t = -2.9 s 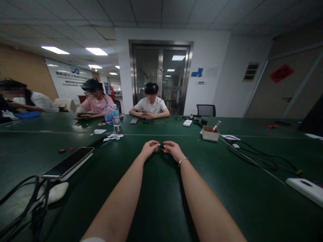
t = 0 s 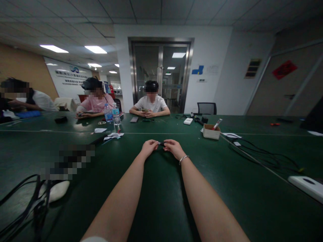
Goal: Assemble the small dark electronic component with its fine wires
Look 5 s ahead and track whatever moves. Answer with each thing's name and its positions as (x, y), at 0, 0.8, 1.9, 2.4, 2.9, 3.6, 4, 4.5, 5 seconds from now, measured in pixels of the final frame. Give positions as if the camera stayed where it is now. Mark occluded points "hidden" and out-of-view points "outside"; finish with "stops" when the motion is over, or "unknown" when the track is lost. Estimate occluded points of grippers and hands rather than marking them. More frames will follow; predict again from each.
small black electronic component: (163, 145) (163, 145) hidden (208, 149) hidden hidden (165, 145) (162, 143) (162, 144)

